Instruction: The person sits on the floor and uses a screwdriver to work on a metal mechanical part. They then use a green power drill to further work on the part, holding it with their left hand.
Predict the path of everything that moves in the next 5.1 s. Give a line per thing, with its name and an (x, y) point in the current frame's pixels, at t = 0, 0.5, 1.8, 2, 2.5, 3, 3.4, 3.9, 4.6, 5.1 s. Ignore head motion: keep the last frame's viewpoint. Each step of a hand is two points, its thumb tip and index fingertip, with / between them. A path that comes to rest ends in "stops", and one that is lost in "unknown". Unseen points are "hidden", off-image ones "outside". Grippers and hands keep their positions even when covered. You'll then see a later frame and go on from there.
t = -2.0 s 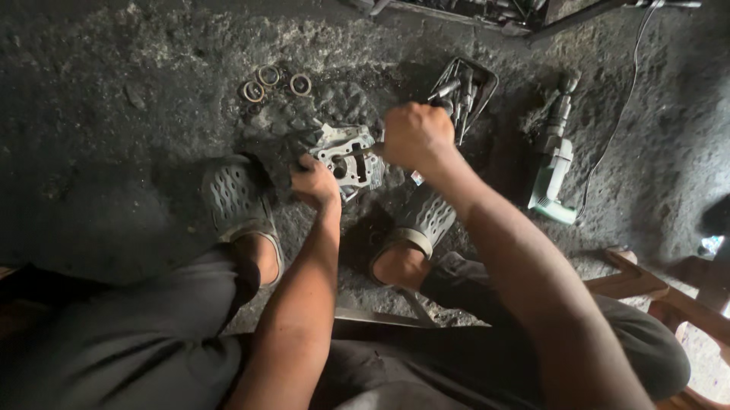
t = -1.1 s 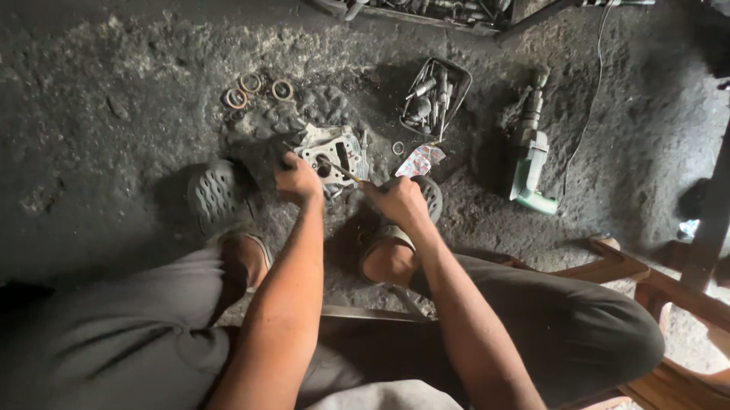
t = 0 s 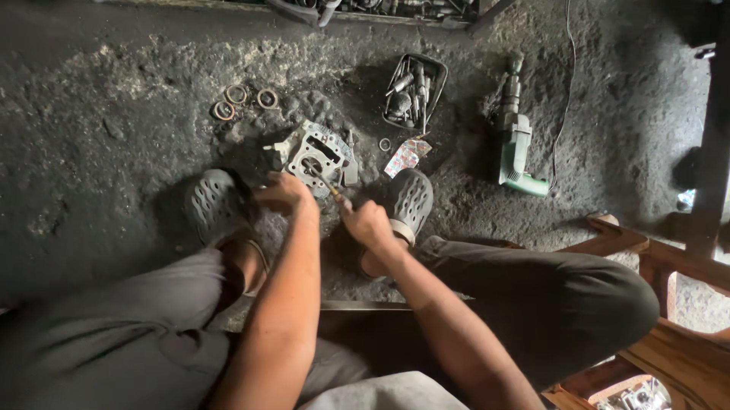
silver metal cylinder head: (316, 158) (320, 156) (325, 158) (325, 157) (325, 158) (325, 157) (326, 157) (327, 158) (332, 158) (336, 156)
green and yellow screwdriver: (335, 194) (333, 198) (330, 201) (348, 195) (349, 185) (353, 184) (355, 179) (356, 180) (347, 191) (349, 190)
left hand: (266, 165)/(261, 180) (272, 123)/(270, 136) (279, 124)/(273, 135) (278, 123)/(273, 139) (279, 124)/(274, 139) (280, 124)/(274, 140) (282, 125)/(277, 141) (284, 126)/(278, 144) (292, 120)/(284, 133) (296, 116)/(286, 128)
right hand: (332, 197)/(357, 205) (329, 203)/(348, 210) (330, 213)/(345, 221) (350, 201)/(368, 211) (353, 193)/(378, 198) (357, 190)/(380, 192) (361, 182)/(385, 193) (359, 179)/(377, 183) (344, 206)/(354, 201) (346, 200)/(360, 202)

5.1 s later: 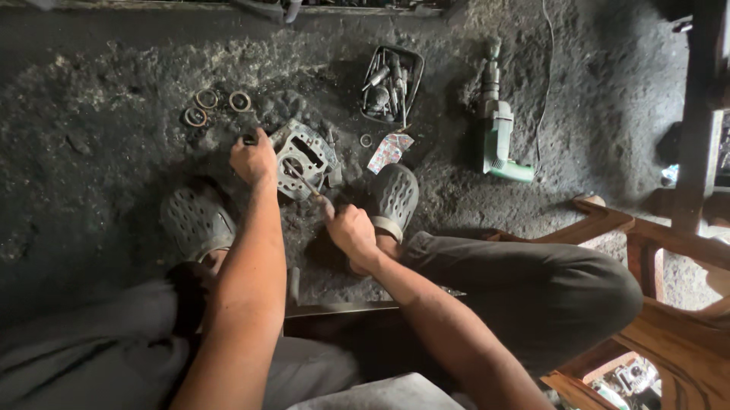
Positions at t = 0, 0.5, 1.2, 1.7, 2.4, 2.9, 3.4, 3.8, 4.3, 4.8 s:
silver metal cylinder head: (301, 158) (305, 160) (300, 159) (292, 134) (278, 141) (276, 143) (284, 146) (275, 160) stops
green and yellow screwdriver: (316, 192) (311, 198) (342, 158) (330, 136) (312, 143) (333, 102) (351, 181) (328, 171) stops
left hand: (255, 121)/(247, 132) (261, 119)/(250, 132) (280, 130)/(255, 135) (304, 135)/(288, 131) (288, 121)/(261, 85) (294, 117)/(268, 105) (297, 115)/(279, 113) (291, 130)/(275, 119) stops
right hand: (313, 203)/(329, 204) (313, 200)/(335, 224) (321, 155)/(325, 164) (312, 138)/(299, 147) (296, 184)/(282, 148) (330, 126)/(341, 114) (363, 188)/(369, 178) (344, 176)/(356, 170) (339, 168)/(353, 162) (349, 168)/(361, 163)

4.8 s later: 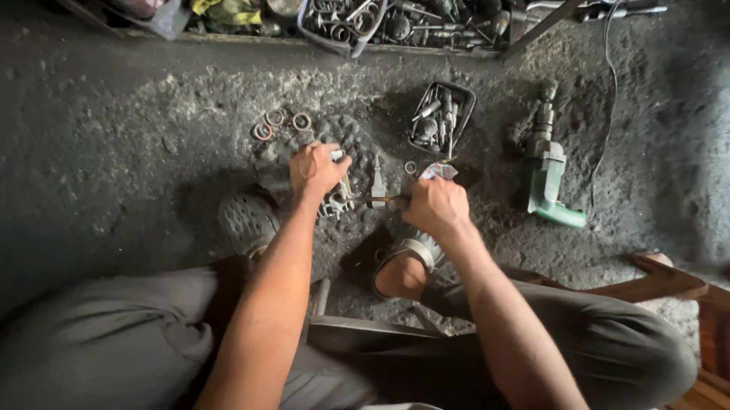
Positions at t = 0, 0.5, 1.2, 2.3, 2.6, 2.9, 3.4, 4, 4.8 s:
green and yellow screwdriver: (381, 199) (375, 203) (385, 204) (357, 235) (355, 236) (355, 236) (359, 237) (359, 227) (391, 208)
right hand: (398, 199)/(410, 196) (386, 214)/(398, 215) (397, 213)/(409, 211) (366, 242)/(364, 252) (361, 243)/(354, 256) (359, 247)/(348, 268) (366, 244)/(364, 264) (366, 237)/(368, 256) (401, 214)/(414, 216)

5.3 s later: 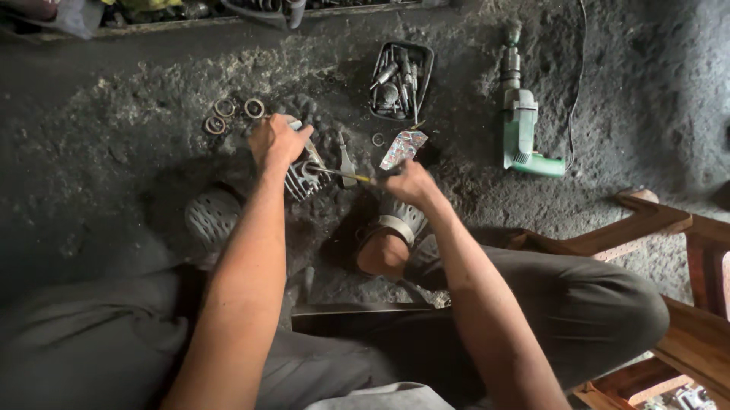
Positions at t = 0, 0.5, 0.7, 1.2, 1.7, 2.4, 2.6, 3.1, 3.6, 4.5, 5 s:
silver metal cylinder head: (301, 166) (303, 166) (303, 166) (305, 163) (307, 162) (311, 161) (312, 160) (312, 160) (320, 159) stops
green and yellow screwdriver: (363, 179) (360, 190) (348, 198) (334, 212) (340, 206) (335, 209) (336, 210) (334, 204) (319, 196) (323, 215) hidden
left hand: (310, 129)/(296, 123) (312, 127)/(297, 122) (312, 127)/(298, 125) (323, 131)/(311, 121) (323, 128)/(309, 123) (323, 129)/(308, 125) (325, 128)/(311, 121) (322, 126)/(311, 121) (324, 123)/(309, 125) stops
right hand: (368, 174)/(381, 167) (370, 194)/(386, 201) (357, 204)/(377, 212) (336, 217)/(342, 235) (342, 212)/(343, 229) (335, 217)/(337, 238) (334, 215)/(337, 234) (336, 213)/(344, 237) (317, 203)/(306, 219) (314, 221)/(324, 229) (312, 171)/(309, 159)

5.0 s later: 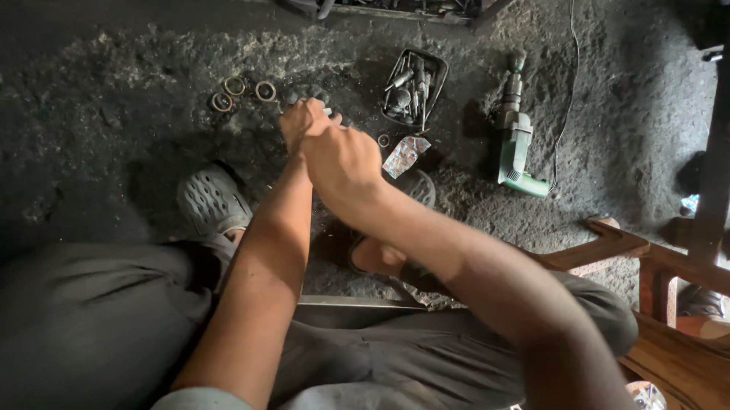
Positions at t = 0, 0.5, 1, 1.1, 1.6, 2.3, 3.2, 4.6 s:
green and yellow screwdriver: hidden hidden hidden hidden (336, 127) (393, 150) (413, 156) (415, 162)
right hand: (329, 160)/(327, 148) (331, 135)/(330, 117) (347, 153)/(348, 149) (345, 174)/(349, 180) (353, 177)/(360, 184) (385, 178)/(398, 167) (394, 179)/(409, 169) (398, 180)/(402, 181)

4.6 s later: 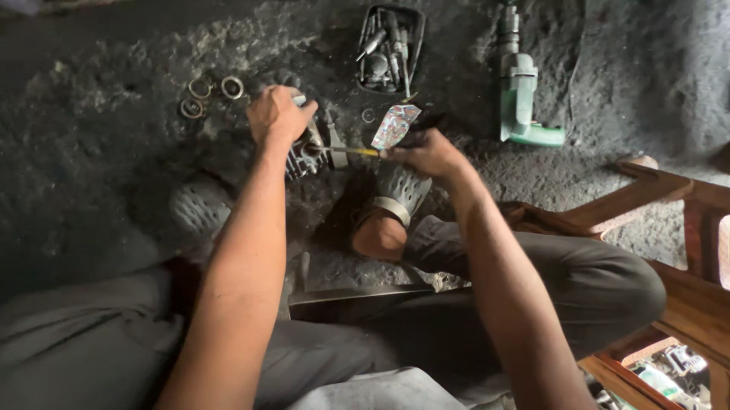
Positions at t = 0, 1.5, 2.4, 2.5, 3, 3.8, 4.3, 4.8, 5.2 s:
silver metal cylinder head: (301, 143) (301, 143) (305, 139) (300, 142) (271, 146) (262, 104) (246, 109) (255, 109) (255, 109)
green and yellow screwdriver: (368, 153) (326, 203) (369, 175) (361, 173) (317, 174) stops
green power drill: (518, 80) (518, 80) (518, 80) (518, 80) (518, 80) (518, 80) (515, 79) (482, 65) (390, 144)
left hand: (314, 105)/(300, 97) (314, 100)/(299, 93) (319, 102)/(301, 99) (313, 102)/(296, 99) (263, 120)/(249, 111) (234, 100)/(220, 100) (284, 80)/(248, 69) (335, 72)/(341, 80) (345, 53)/(355, 68)
right hand: (385, 157)/(392, 156) (330, 204)/(334, 217) (359, 182)/(363, 184) (350, 178)/(355, 178) (307, 128)/(301, 137) (344, 136)/(350, 123) (487, 132)/(543, 75) (478, 126)/(488, 98) (449, 189)/(421, 143)

